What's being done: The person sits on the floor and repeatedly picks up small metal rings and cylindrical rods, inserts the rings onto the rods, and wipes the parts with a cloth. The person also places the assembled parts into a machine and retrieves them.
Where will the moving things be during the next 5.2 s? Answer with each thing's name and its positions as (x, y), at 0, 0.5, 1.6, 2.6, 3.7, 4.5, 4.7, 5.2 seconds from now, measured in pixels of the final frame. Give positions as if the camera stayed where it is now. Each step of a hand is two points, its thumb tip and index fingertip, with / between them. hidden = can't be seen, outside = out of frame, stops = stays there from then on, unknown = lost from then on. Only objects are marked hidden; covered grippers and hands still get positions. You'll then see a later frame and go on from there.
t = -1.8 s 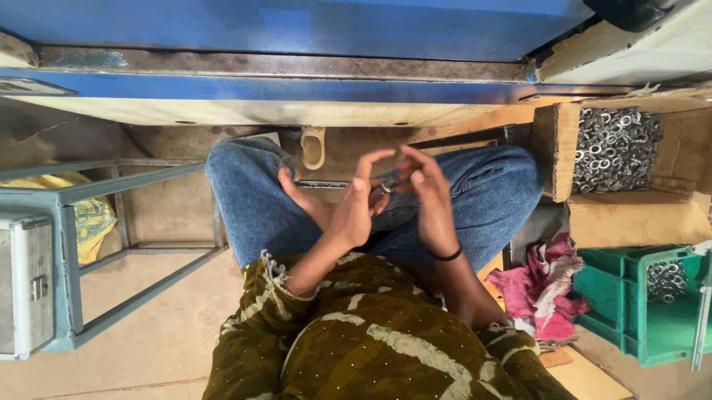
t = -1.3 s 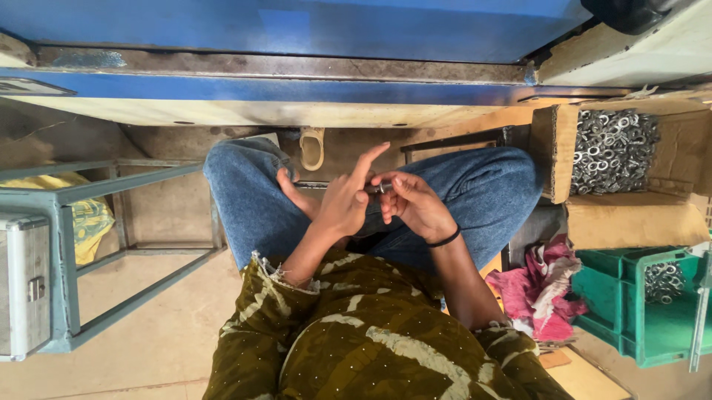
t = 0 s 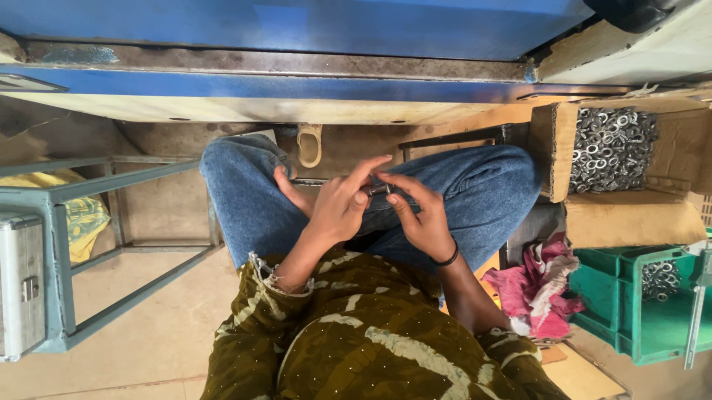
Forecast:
cylindrical metal rod: (373, 191) (377, 188) (373, 193) (377, 195) (369, 184) (368, 174) (370, 174) (358, 171)
small metal ring: (387, 190) (389, 189) (376, 191) hidden (373, 182) (370, 172) (371, 172) (361, 167)
left hand: (359, 195)/(385, 154) (374, 187)/(387, 157) (366, 187)/(379, 193) (384, 192)/(391, 185) (370, 175)/(371, 191) (360, 164)/(379, 172) (363, 163)/(371, 185) (343, 158)/(363, 147)
right hand: (389, 196)/(384, 176) (390, 202)/(384, 171) (387, 185)/(366, 158) (390, 182)/(353, 166) (384, 168)/(348, 157) (381, 162)/(350, 160) (382, 162)/(351, 157) (381, 157)/(376, 149)

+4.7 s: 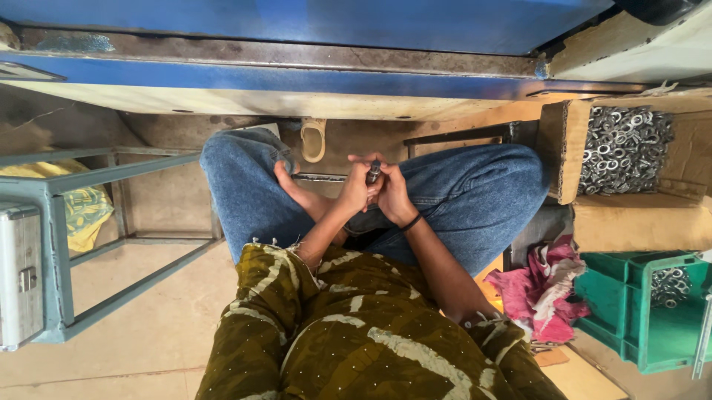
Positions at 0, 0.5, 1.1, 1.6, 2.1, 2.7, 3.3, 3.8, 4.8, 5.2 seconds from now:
cylindrical metal rod: (373, 173) (360, 170) (359, 168) (354, 167) (352, 165) (360, 164) (358, 168) (357, 170) stops
small metal ring: (374, 171) (363, 167) (367, 167) (385, 154) (362, 159) (364, 158) (365, 156) (364, 160) (365, 170) (367, 171)
left hand: (366, 162)/(373, 184) (346, 158)/(365, 146) (350, 155)/(367, 135) (344, 155)/(362, 139) (340, 149)/(359, 145) (352, 148)/(367, 150) (356, 150)/(366, 159) (355, 151)/(357, 177) (347, 153)/(369, 144) (350, 154)/(369, 148)
right hand: (385, 162)/(354, 156) (384, 156)/(379, 148) (379, 158)/(366, 163) (389, 152)/(380, 149) (365, 166)/(363, 150) (368, 163)/(367, 146) (379, 162)/(375, 152) (375, 167)/(372, 157) (376, 160)/(363, 166) (372, 166)/(366, 168)

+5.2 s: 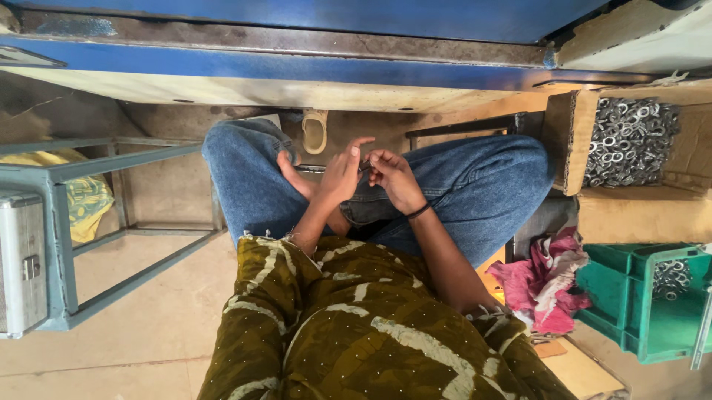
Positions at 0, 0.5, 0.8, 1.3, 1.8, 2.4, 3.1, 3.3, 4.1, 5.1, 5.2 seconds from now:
small metal ring: (369, 162) (371, 161) (372, 162) (367, 151) (362, 148) (371, 161) (370, 163) (370, 160) (356, 153) (367, 163) (366, 162)
left hand: (353, 144)/(372, 139) (355, 143)/(373, 146) (358, 146)/(374, 146) (345, 140)/(369, 140) (361, 143)/(369, 144) (364, 156)/(370, 175) (362, 156)/(377, 160) (358, 150)/(379, 159) (333, 144)/(364, 130) (353, 160)/(373, 134) (351, 161)/(370, 134)
right hand: (375, 157)/(368, 159) (378, 158)/(369, 155) (378, 158)/(371, 156) (372, 154)/(370, 145) (375, 158)/(370, 139) (381, 154)/(354, 141) (382, 156)/(356, 142) (383, 156)/(359, 146) (388, 141)/(369, 145) (375, 150)/(362, 159) (381, 148)/(361, 157)

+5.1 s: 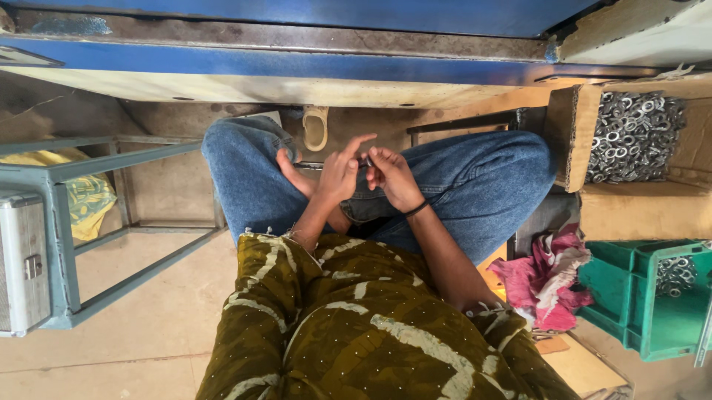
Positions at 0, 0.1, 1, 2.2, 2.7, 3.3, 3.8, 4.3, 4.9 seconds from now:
cylindrical metal rod: (360, 162) (360, 161) (373, 155) (549, 246) (535, 223) (498, 198) (417, 184) (374, 179) (337, 181)
small metal ring: (368, 161) (367, 160) (389, 153) hidden hidden hidden hidden hidden hidden
small metal ring: hidden hidden hidden hidden hidden (633, 182) (479, 179) (399, 151) (356, 151)
left hand: (352, 159)/(373, 132) (350, 159)/(370, 132) (384, 161)/(385, 129) (583, 245)/(583, 246) (574, 194)/(577, 216) (543, 186)/(545, 187) (458, 183)/(464, 167) (395, 164)/(398, 142) (339, 153)/(349, 148)
right hand: (376, 147)/(363, 157) (382, 146)/(362, 155) (402, 146)/(391, 147) outside (600, 175)/(602, 166) (607, 175)/(615, 177) (486, 193)/(494, 180) (406, 152)/(404, 129) (369, 151)/(361, 143)

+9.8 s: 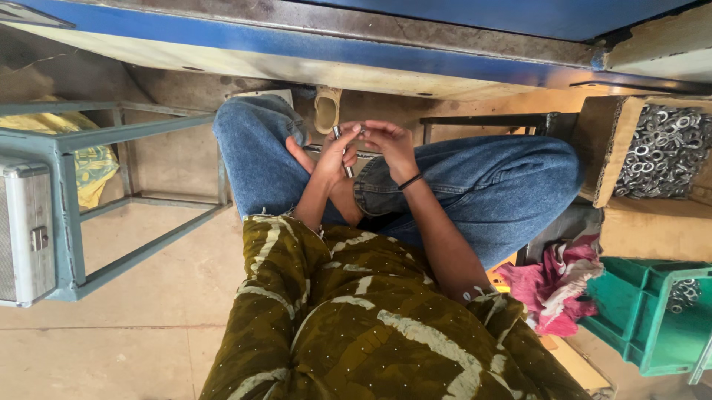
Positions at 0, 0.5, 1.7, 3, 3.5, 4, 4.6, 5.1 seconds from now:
cylindrical metal rod: (343, 151) (341, 151) (344, 150) (347, 149) (397, 143) (454, 132) (548, 103) outside
small metal ring: (362, 130) (360, 130) (364, 132) (369, 127) (428, 135) (489, 142) (557, 141) (662, 116)
left hand: (355, 129)/(359, 126) (354, 128)/(358, 124) (359, 129)/(360, 129) (363, 126)/(362, 127) (424, 132)/(425, 132) (484, 131)/(484, 132) (604, 96)/(582, 113) outside
right hand: (369, 132)/(366, 124) (367, 133)/(365, 123) (375, 127)/(367, 122) (372, 131)/(370, 124) (432, 140)/(432, 128) (505, 151)/(504, 139) (565, 153)/(573, 138) (680, 130)/(690, 103)

